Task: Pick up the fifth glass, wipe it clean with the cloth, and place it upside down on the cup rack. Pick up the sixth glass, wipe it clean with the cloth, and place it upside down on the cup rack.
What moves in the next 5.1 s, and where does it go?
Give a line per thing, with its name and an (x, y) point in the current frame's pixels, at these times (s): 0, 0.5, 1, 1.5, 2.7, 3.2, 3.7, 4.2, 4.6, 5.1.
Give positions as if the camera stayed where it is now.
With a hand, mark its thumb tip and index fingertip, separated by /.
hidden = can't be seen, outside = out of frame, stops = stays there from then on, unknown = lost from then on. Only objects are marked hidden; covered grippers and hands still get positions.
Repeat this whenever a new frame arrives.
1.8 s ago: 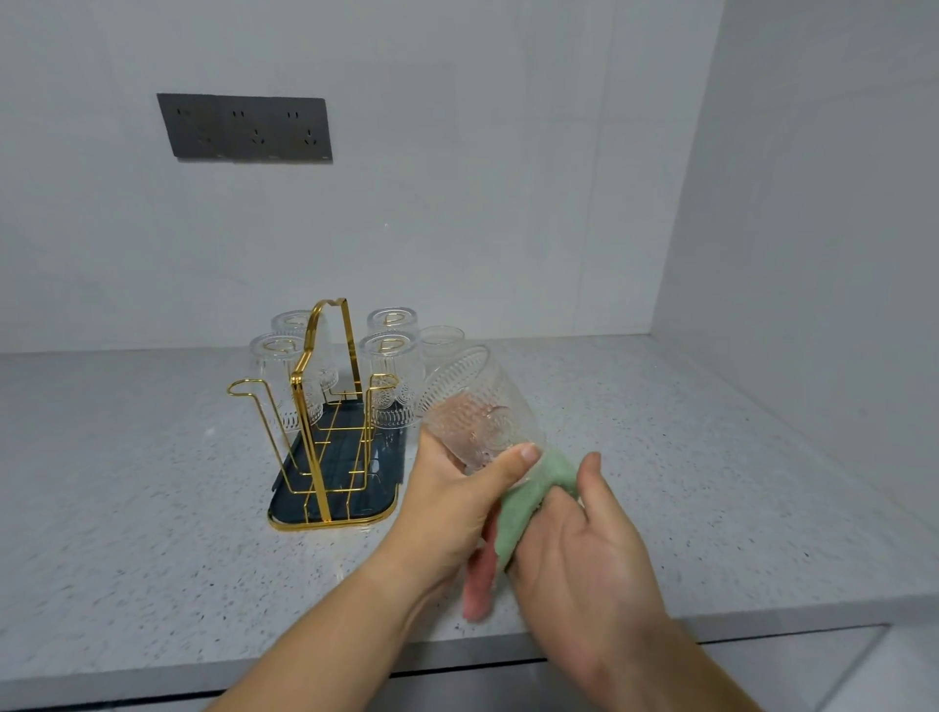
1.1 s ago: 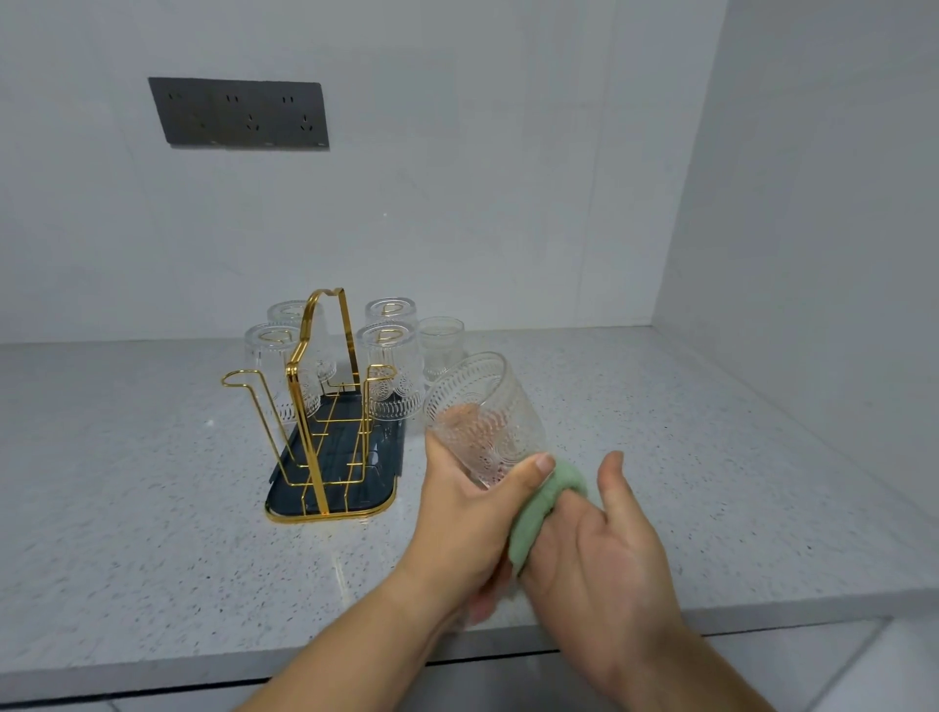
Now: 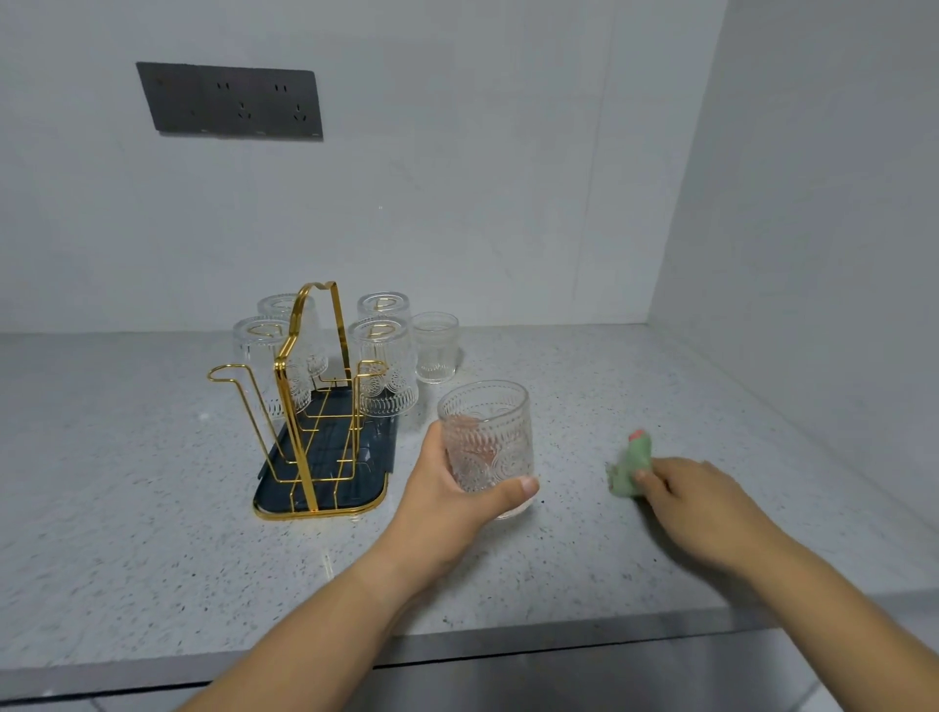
clear ribbed drinking glass: (489, 445) (500, 408) (379, 294) (209, 285) (234, 404) (240, 412) stops
green and pink cloth: (632, 467) (638, 507) stops
left hand: (532, 490)/(490, 423) (537, 470)/(497, 386) (406, 360)/(356, 281) (207, 305)/(178, 238) (234, 429)/(207, 382) (241, 434)/(219, 391) (217, 392)/(182, 341) (460, 335)/(438, 310) (463, 335)/(420, 347) (462, 320)/(414, 341)
right hand: (639, 466)/(644, 509) (550, 417)/(481, 446) (428, 291)/(375, 294) (173, 244)/(231, 215) (169, 391)/(215, 327) (172, 401)/(218, 338) (245, 318)/(270, 283) (504, 322)/(515, 309) (475, 349)/(485, 335) (446, 361)/(440, 335)

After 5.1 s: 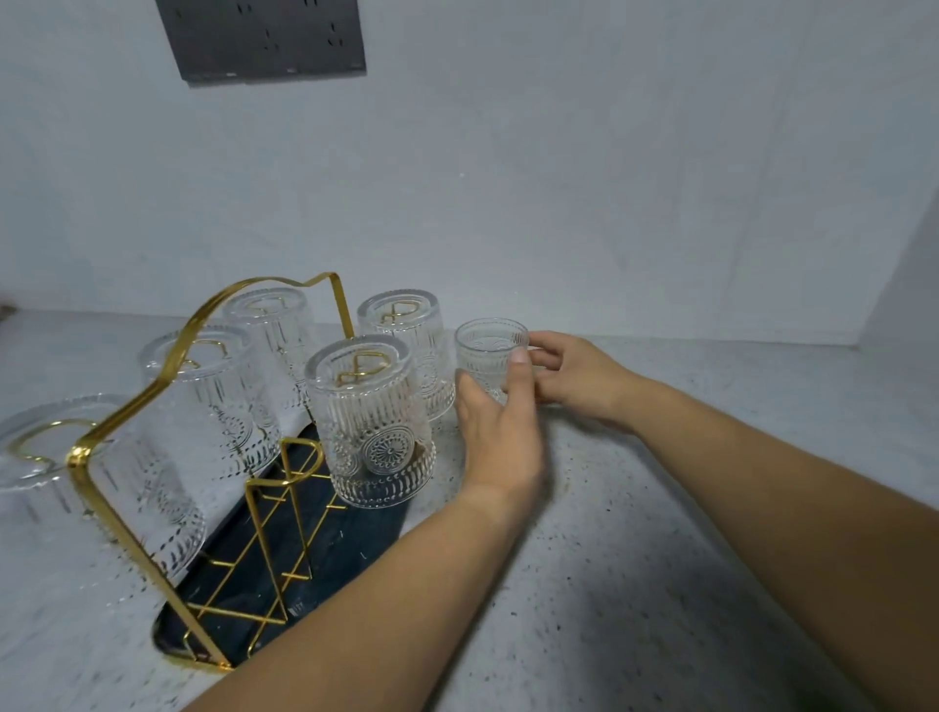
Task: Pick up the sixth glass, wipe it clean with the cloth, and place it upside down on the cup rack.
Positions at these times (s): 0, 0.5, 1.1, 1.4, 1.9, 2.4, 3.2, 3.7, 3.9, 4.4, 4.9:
clear ribbed drinking glass: (491, 361) (577, 372) outside outside outside outside outside outside outside outside outside
green and pink cloth: outside outside outside outside outside outside (495, 600) (463, 554) (484, 618) (515, 657) outside
left hand: (525, 342)/(460, 360) (576, 372)/(553, 358) (595, 648)/(607, 570) outside/(599, 641) outside/(588, 642) outside/(581, 622) (439, 600)/(545, 581) (432, 590)/(540, 587) (418, 580)/(536, 594) (446, 622)/(525, 556) (442, 592)/(551, 615)
right hand: (505, 395)/(504, 352) (575, 390)/(580, 342) outside/(599, 604) outside/(657, 711) outside (874, 702)/outside (457, 710)/(529, 482) outside/(475, 575) outside/(499, 557) outside/(443, 681) outside

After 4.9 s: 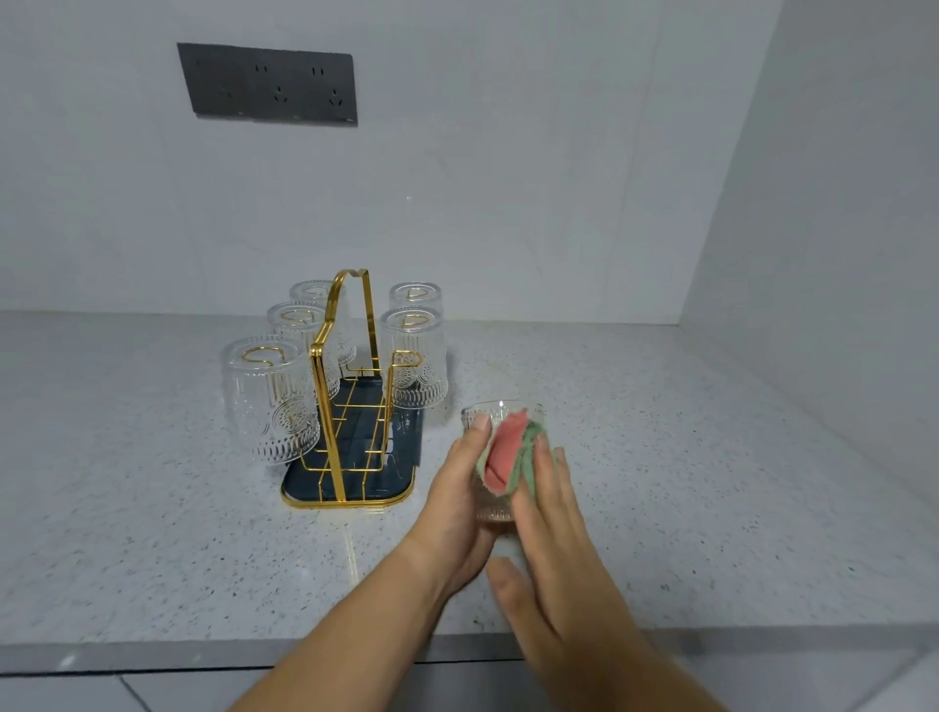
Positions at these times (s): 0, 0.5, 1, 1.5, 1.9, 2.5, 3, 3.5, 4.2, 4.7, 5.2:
clear ribbed drinking glass: (502, 458) (495, 465) (500, 456) (499, 454) (492, 451) (492, 456) (504, 449) (537, 469) (547, 473) (555, 490) (542, 492)
green and pink cloth: (512, 452) (501, 411) (509, 390) (501, 430) (526, 413) (539, 389) (545, 379) (576, 431) (541, 488) (525, 512) (514, 508)
left hand: (490, 409)/(533, 427) (482, 425)/(524, 412) (484, 429)/(531, 418) (480, 414)/(529, 418) (484, 412)/(523, 421) (469, 408)/(523, 414) (460, 417)/(519, 420) (547, 470)/(539, 439) (542, 450)/(549, 458) (544, 450)/(556, 469) (523, 445)/(570, 470)
right hand: (495, 544)/(517, 446) (497, 495)/(511, 419) (517, 433)/(530, 375) (505, 500)/(513, 426) (499, 503)/(528, 414) (509, 438)/(533, 376) (535, 421)/(526, 368) (623, 390)/(544, 392) (566, 475)/(537, 474) (543, 559)/(517, 539) (532, 555)/(511, 538)

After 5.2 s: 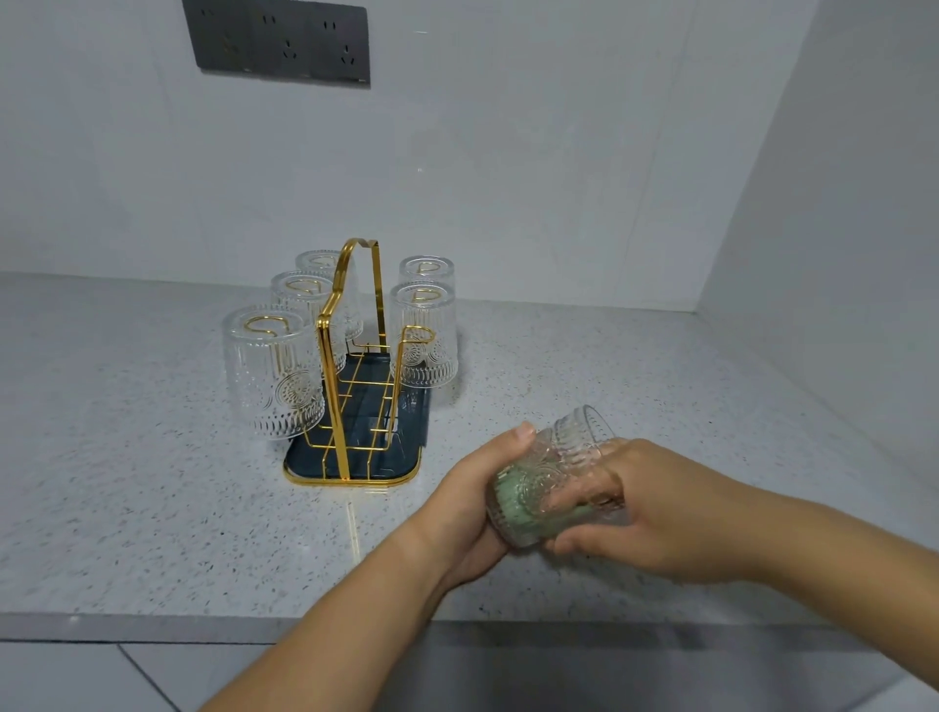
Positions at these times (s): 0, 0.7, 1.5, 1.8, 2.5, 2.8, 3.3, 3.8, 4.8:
clear ribbed drinking glass: (556, 479) (554, 468) (600, 474) (592, 493) (592, 491) (586, 487) (597, 481) (547, 456) (565, 455)
green and pink cloth: (528, 495) (521, 465) (592, 485) (555, 493) (556, 491) (587, 512) (589, 512) (549, 475) (588, 505)
left hand: (538, 429)/(586, 456) (518, 421)/(548, 468) (565, 427)/(561, 435) (556, 420)/(611, 506) (551, 409)/(627, 507) (569, 458)/(559, 450) (586, 436)/(584, 447) (516, 405)/(557, 447) (518, 395)/(574, 469)
right hand: (545, 544)/(522, 525) (538, 569)/(509, 514) (606, 482)/(586, 526) (568, 554)/(543, 553) (582, 537)/(546, 540) (602, 482)/(566, 549) (610, 467)/(609, 557) (608, 458)/(590, 491) (612, 474)/(586, 518)

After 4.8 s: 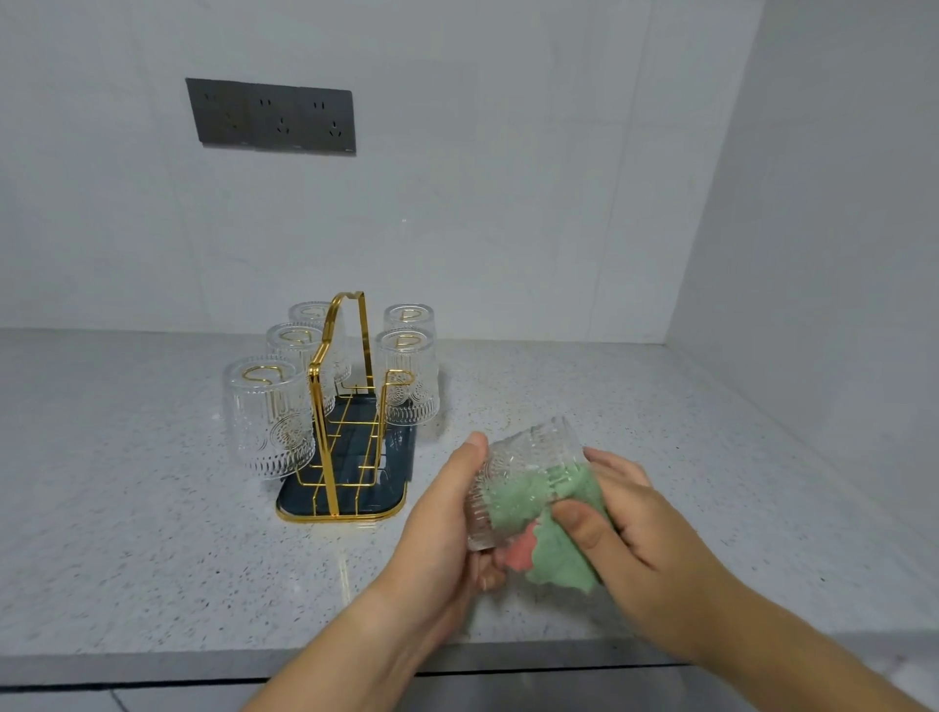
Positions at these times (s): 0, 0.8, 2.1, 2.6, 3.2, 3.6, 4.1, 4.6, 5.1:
clear ribbed drinking glass: (530, 482) (524, 482) (534, 477) (547, 478) (547, 493) (516, 471) (500, 443) (475, 447) (498, 454)
green and pink cloth: (547, 524) (545, 513) (574, 496) (592, 492) (593, 504) (656, 411) (552, 522) (548, 510) (548, 553)
left hand: (487, 429)/(539, 493) (484, 436)/(535, 493) (533, 437)/(529, 470) (558, 495)/(543, 479) (553, 502)/(545, 498) (506, 492)/(549, 481) (553, 482)/(524, 439) (524, 482)/(488, 436) (564, 518)/(499, 450)
right hand: (561, 494)/(550, 538) (542, 477)/(533, 531) (574, 471)/(546, 514) (599, 462)/(566, 504) (596, 470)/(566, 512) (670, 402)/(644, 392) (604, 445)/(506, 442) (616, 440)/(502, 452) (597, 466)/(498, 476)

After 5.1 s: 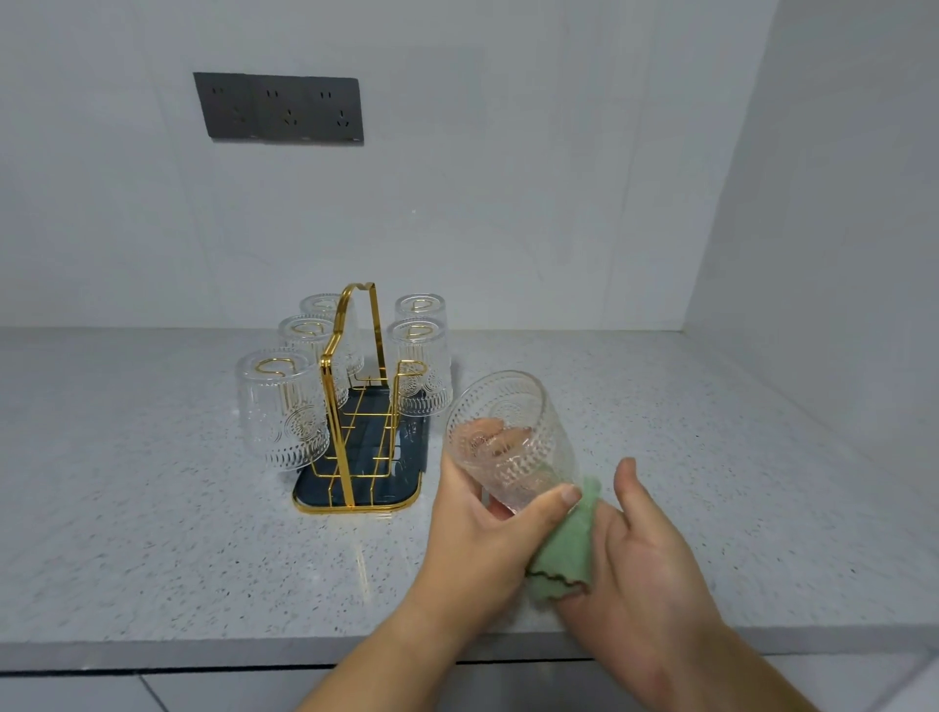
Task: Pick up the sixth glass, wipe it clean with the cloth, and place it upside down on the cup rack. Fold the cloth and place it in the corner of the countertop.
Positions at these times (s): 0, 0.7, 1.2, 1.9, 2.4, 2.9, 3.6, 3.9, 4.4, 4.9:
clear ribbed drinking glass: (512, 443) (495, 468) (470, 371) (485, 296) (451, 314) (431, 382) (415, 409) stops
green and pink cloth: (565, 543) (607, 493) (617, 505) (617, 505) (617, 505) (617, 505) (617, 505) (617, 505) (617, 505) (655, 514)
left hand: (580, 508)/(513, 440) (546, 512)/(494, 443) (501, 439)/(442, 351) (497, 329)/(433, 275) (361, 256)/(396, 282) (369, 355)/(382, 358) (357, 378)/(378, 356) (356, 384)/(392, 363) (535, 452)/(542, 481) (628, 485)/(605, 459)
right hand: (614, 455)/(512, 466) (605, 459)/(589, 449) (481, 402)/(475, 341) (524, 277)/(465, 284) (427, 295)/(460, 243) (393, 381)/(410, 297) (384, 412)/(409, 327) (390, 409)/(423, 331) (614, 463)/(614, 472) (658, 477)/(658, 507)

